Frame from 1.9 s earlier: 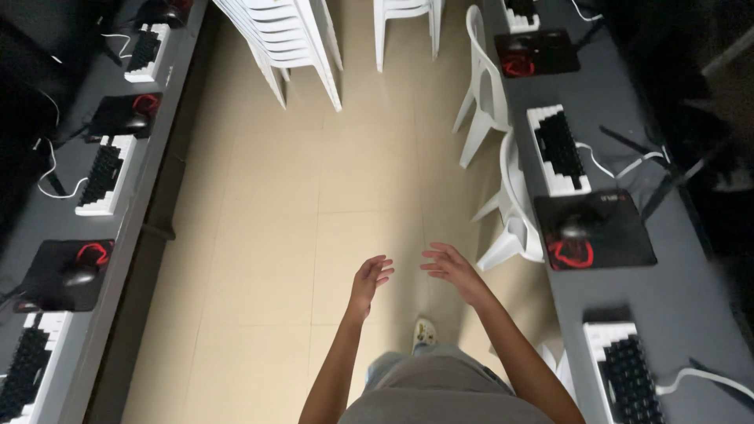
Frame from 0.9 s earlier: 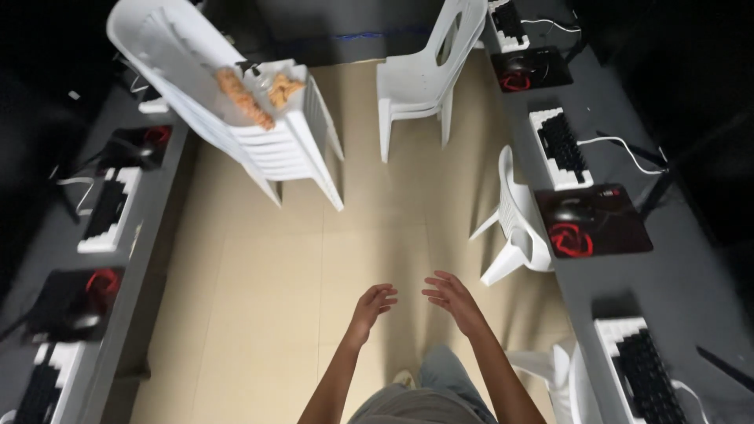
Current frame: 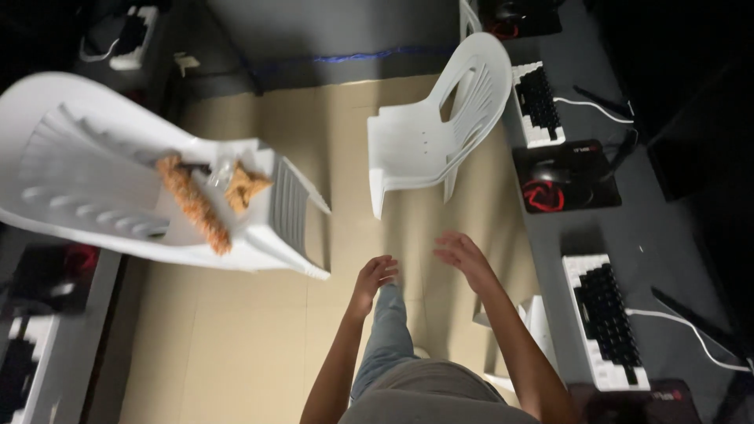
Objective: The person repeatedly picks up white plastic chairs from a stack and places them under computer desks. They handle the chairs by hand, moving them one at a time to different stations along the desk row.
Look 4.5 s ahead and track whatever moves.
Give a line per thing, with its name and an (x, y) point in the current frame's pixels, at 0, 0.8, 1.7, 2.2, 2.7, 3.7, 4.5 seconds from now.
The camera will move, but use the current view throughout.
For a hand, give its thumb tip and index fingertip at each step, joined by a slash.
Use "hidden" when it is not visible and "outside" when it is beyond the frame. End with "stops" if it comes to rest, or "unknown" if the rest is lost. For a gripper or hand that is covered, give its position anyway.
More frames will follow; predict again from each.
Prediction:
white plastic chair: (434, 132) (434, 132) (435, 162) (437, 168) (432, 176) stops
left hand: (382, 262)/(389, 257) (406, 158)/(412, 160) (476, 146)/(459, 156) (486, 141)/(467, 148) (466, 142)/(464, 146) (461, 155)/(461, 157) (467, 147)/(465, 155)
right hand: (450, 242)/(445, 234) (482, 196)/(496, 195) (495, 196)/(483, 200) (495, 201)/(498, 207) (486, 212)/(483, 225) (482, 207)/(482, 210) (473, 216)/(474, 210)

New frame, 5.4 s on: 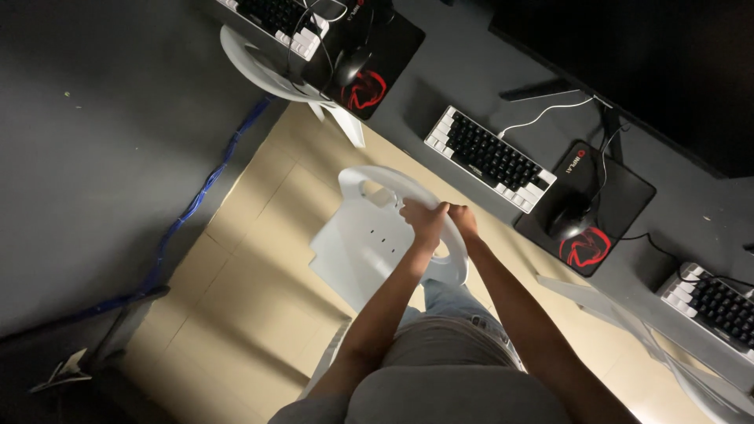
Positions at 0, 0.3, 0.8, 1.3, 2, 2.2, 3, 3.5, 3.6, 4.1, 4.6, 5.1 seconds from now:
white plastic chair: (384, 237) (383, 234) (374, 245) (369, 252) (360, 255) (358, 256) (348, 266) (332, 285) (326, 292) (324, 347) (327, 404) (364, 389)
left hand: (446, 204)/(413, 200) (446, 203)/(409, 204) (436, 218)/(404, 210) (431, 226)/(402, 217) (415, 216)/(391, 215) (411, 219)/(389, 215) (396, 235)/(384, 223) (328, 233)/(296, 211) (323, 242)/(289, 210) (330, 297)/(283, 250) (349, 348)/(287, 311) (371, 379)/(309, 356)
right hand: (441, 218)/(442, 213) (438, 200)/(444, 206) (430, 196)/(443, 202) (437, 194)/(451, 197) (417, 223)/(407, 214) (403, 219)/(395, 217) (357, 212)/(347, 214) (311, 214)/(301, 217) (302, 215)/(291, 218) (289, 292)/(273, 282) (358, 396)/(325, 353) (443, 334)/(423, 317)

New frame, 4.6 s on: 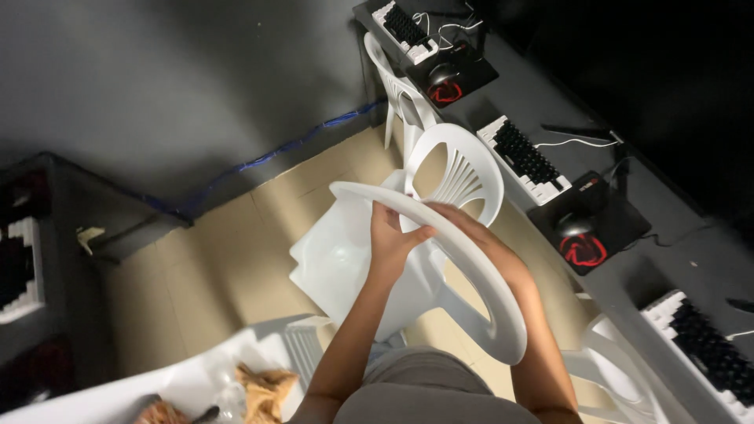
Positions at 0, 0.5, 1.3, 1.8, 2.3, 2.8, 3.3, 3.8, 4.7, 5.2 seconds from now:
white plastic chair: (403, 265) (420, 292) (415, 330) (406, 342) (415, 369) outside outside outside outside outside
left hand: (436, 230)/(402, 194) (445, 255)/(405, 226) (422, 283)/(396, 243) (422, 312)/(412, 271) (440, 359)/(444, 318) outside outside outside outside outside
right hand: (442, 241)/(425, 215) (496, 280)/(480, 274) (473, 349)/(457, 332) (448, 383)/(445, 357) outside/(438, 407) outside outside outside outside outside

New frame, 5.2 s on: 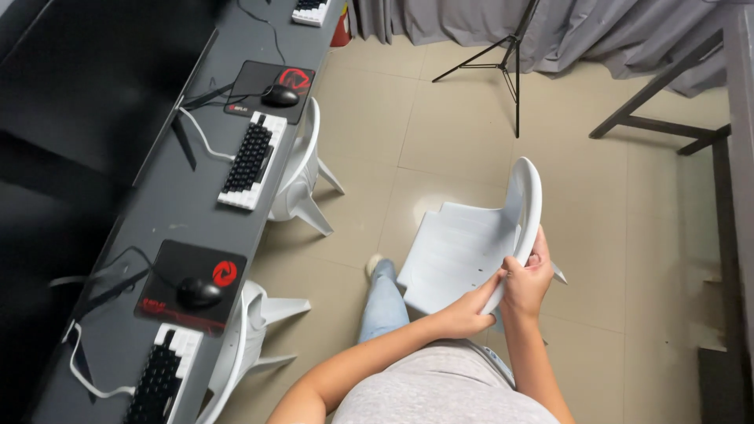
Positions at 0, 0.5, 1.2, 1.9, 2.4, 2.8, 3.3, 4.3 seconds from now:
white plastic chair: (483, 250) (474, 217) (396, 138) (328, 146) (332, 156) (331, 164) (329, 174) (322, 173)
left hand: (490, 319)/(502, 267) (459, 274)/(481, 232) (402, 193)/(412, 155) (339, 177)/(344, 144) (352, 189)/(352, 155) (349, 200)/(347, 165) (338, 206)/(344, 179) (325, 209)/(321, 195)
right hand: (507, 258)/(530, 218) (483, 217)/(509, 182) (410, 143)/(424, 106) (348, 142)/(349, 112) (359, 146)/(357, 146) (357, 159)/(355, 158) (355, 168)/(353, 166) (336, 172)/(334, 172)

